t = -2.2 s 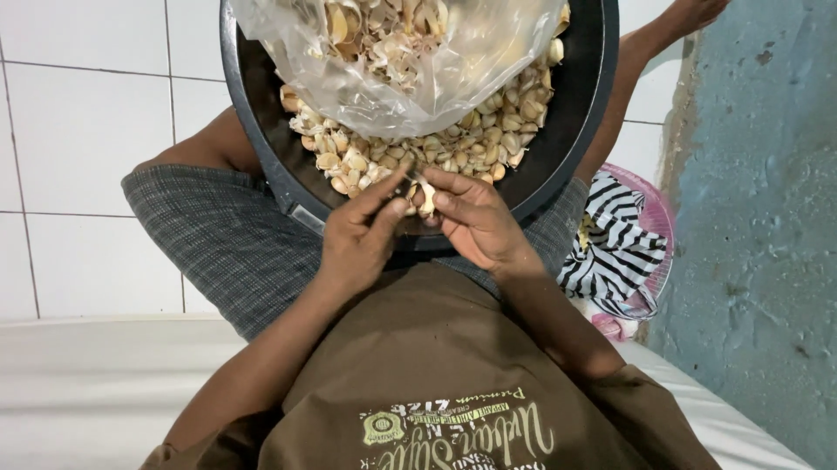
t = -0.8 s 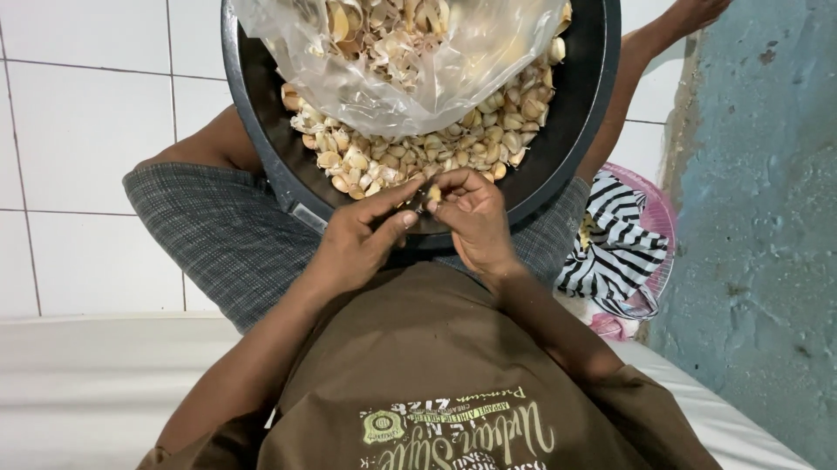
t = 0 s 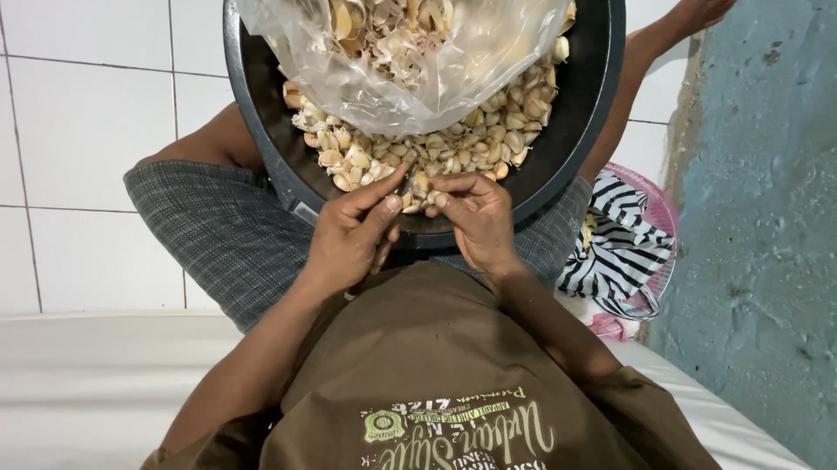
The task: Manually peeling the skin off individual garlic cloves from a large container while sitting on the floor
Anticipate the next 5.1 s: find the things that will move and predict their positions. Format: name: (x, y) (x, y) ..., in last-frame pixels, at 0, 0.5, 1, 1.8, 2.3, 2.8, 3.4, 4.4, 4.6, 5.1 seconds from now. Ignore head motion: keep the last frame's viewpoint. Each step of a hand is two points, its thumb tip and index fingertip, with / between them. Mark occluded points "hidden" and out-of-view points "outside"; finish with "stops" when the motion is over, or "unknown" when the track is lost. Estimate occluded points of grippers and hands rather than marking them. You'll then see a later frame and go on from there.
small dark knife: (405, 180) (402, 32) (383, 129) (430, 210) (431, 211) (426, 209) (434, 207) (421, 200) (406, 171) (420, 199)
left hand: (393, 203)/(403, 171) (390, 67)/outside (390, 155)/(363, 88) (421, 231)/(426, 188) (420, 226)/(424, 179) (419, 229)/(422, 186) (426, 227)/(424, 191) (420, 211)/(426, 180) (403, 202)/(407, 171) (414, 218)/(423, 181)
right hand: (437, 196)/(436, 183) (446, 179)/(414, 170) (401, 172)/(403, 162) (443, 183)/(421, 169) (448, 182)/(431, 158) (439, 197)/(436, 175) (443, 203)/(440, 185) (434, 193)/(431, 177) (426, 209)/(422, 181) (438, 197)/(434, 166)

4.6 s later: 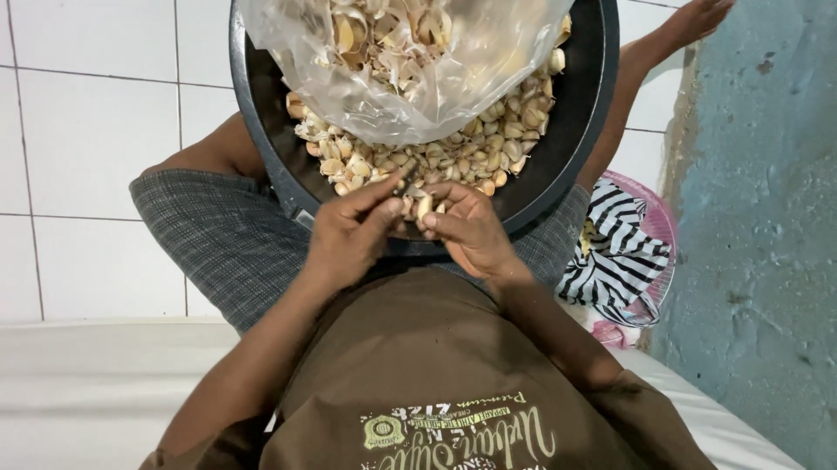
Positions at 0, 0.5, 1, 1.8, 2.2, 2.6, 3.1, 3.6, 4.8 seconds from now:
small dark knife: (405, 179) (419, 206) (421, 210) (373, 68) (376, 63) (391, 183) (423, 217) stops
garlic clove: (424, 208) (438, 196) (436, 199) hidden hidden hidden hidden (441, 223) (460, 197)
garlic clove: hidden hidden hidden hidden hidden (403, 163) (421, 195) (429, 197) (435, 190)
left hand: (402, 209)/(406, 179) (413, 224)/(422, 188) (414, 224)/(422, 194) (367, 107)/(364, 46) (374, 94)/(364, 28) (389, 205)/(383, 154) (414, 234)/(410, 178) (410, 229)/(418, 192) (414, 228)/(423, 189)
right hand: (425, 215)/(421, 188) (437, 204)/(433, 174) (432, 206)/(428, 174) (421, 160)/(421, 148) (398, 159)/(399, 129) (408, 177)/(398, 162) (438, 188)/(419, 175) (436, 192)/(428, 192) (438, 198)/(442, 176)

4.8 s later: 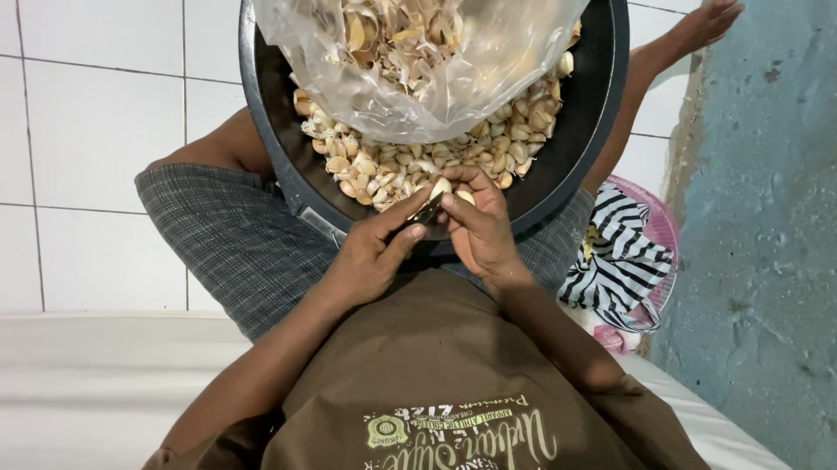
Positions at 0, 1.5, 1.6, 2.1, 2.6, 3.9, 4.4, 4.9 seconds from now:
small dark knife: (424, 213) (421, 209) (421, 209) hidden hidden (419, 217) (394, 193) (424, 218)
garlic clove: (464, 197) (460, 202) (461, 204) (459, 204) (467, 213) (443, 216) (441, 226) (451, 217)
garlic clove: hidden hidden hidden hidden hidden (418, 191) (420, 205) (437, 190)
left hand: (418, 227)/(428, 189) (414, 224)/(433, 190) (415, 223)/(434, 189) (410, 210)/(429, 177) (381, 210)/(404, 175) (413, 238)/(417, 192) (391, 211)/(395, 174) (413, 233)/(421, 186)
right hand: (442, 198)/(447, 176) (429, 209)/(444, 178) (431, 206)/(444, 179) (434, 203)/(436, 176) (455, 197)/(439, 164) (433, 185)/(410, 170) (435, 202)/(416, 186) (445, 197)/(441, 171)

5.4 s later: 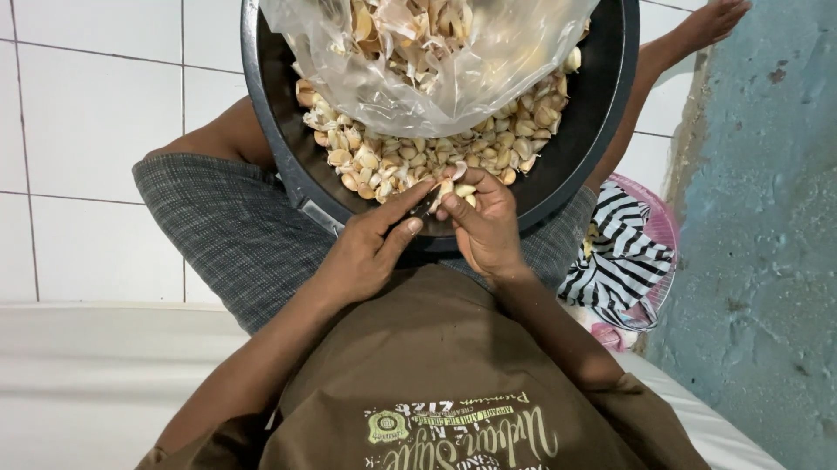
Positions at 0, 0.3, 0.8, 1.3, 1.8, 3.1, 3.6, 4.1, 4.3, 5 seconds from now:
left hand: (415, 224)/(428, 184) (411, 224)/(425, 184) (416, 228)/(431, 185) (419, 229)/(416, 167) (404, 220)/(423, 189) (403, 221)/(421, 192) (419, 225)/(426, 171) (424, 229)/(433, 184) (425, 226)/(437, 183) (423, 225)/(430, 179)
right hand: (443, 197)/(448, 176) (451, 187)/(450, 167) (450, 187)/(445, 176) (444, 194)/(437, 177) (441, 205)/(438, 180) (437, 204)/(434, 177) (459, 176)/(444, 165) stops

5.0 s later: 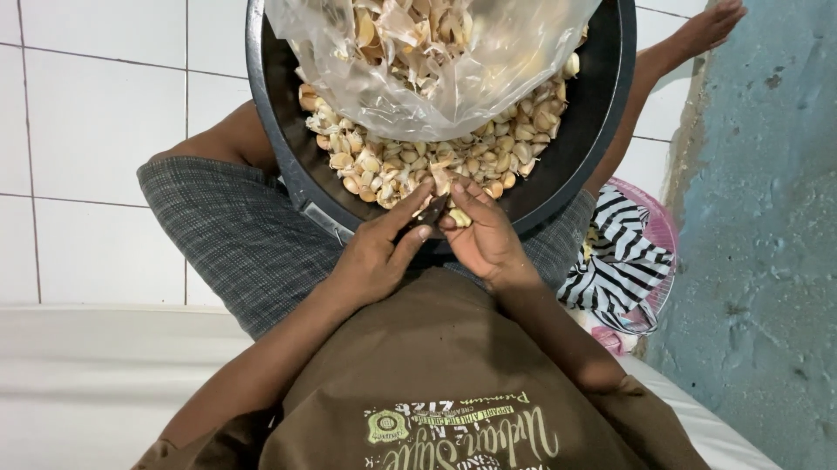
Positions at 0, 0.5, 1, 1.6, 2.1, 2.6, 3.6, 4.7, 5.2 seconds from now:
small dark knife: (432, 210) (429, 207) (412, 191) hidden hidden hidden hidden hidden (450, 173)
garlic clove: (445, 185) (447, 190) (456, 203) (646, 247) hidden hidden hidden hidden hidden
garlic clove: hidden hidden hidden hidden hidden hidden hidden (474, 151) (458, 171)
clear plastic bag of garlic skins: (425, 54) (425, 54) (425, 54) (425, 54) (443, 37) (530, 23) outside outside outside
left hand: (422, 227)/(429, 182) (419, 225)/(432, 186) (405, 211)/(414, 167) (381, 21)/outside (407, 118)/(406, 64) (554, 138)/(572, 113) outside (418, 187)/(431, 160) (446, 191)/(455, 151)
right hand: (457, 184)/(446, 177) (452, 187)/(450, 191) (464, 202)/(454, 183) (650, 233)/(653, 223) (596, 257)/(608, 245) (721, 146)/(727, 126) (434, 117)/(450, 61) (472, 160)/(466, 130) (470, 168)/(463, 154)

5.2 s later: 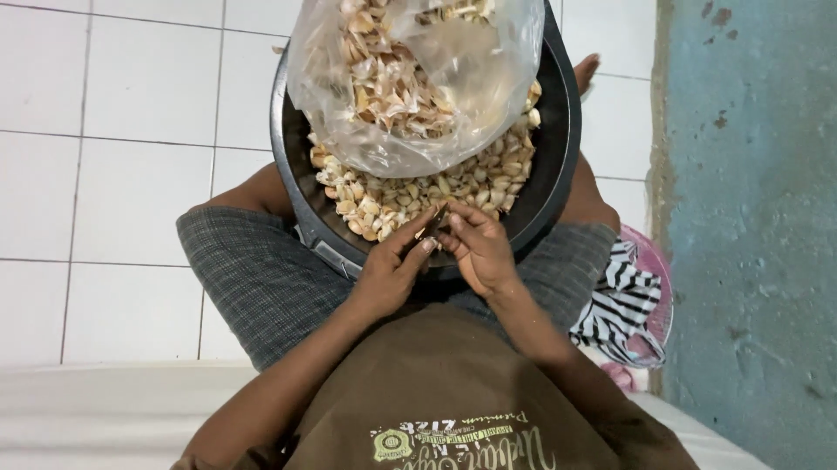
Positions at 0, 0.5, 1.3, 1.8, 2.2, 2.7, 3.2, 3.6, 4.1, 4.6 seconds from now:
small dark knife: (430, 226) (421, 226) (424, 220) (439, 235) (439, 236) (420, 217) (436, 240) (430, 232) (413, 219) (418, 233)
garlic clove: (442, 222) (439, 223) (434, 224) (433, 224) (428, 232) (422, 240) (438, 223) (436, 222) (426, 235) (426, 239)
left hand: (427, 241)/(434, 206) (425, 243)/(414, 206) (435, 236)/(423, 208) (424, 242)/(426, 218) (423, 246)/(429, 222) (413, 237)/(415, 223) (426, 257)/(433, 222) (422, 247)/(427, 220) (401, 237)/(410, 210) (415, 245)/(420, 219)
right hand: (452, 219)/(446, 207) (433, 227)/(431, 222) (434, 211)/(432, 211) (428, 223)/(426, 216) (438, 217)/(420, 205) (428, 235)/(416, 218) (443, 224)/(435, 201) (439, 227)/(432, 206) (431, 238)/(429, 219) (423, 241)/(429, 210)

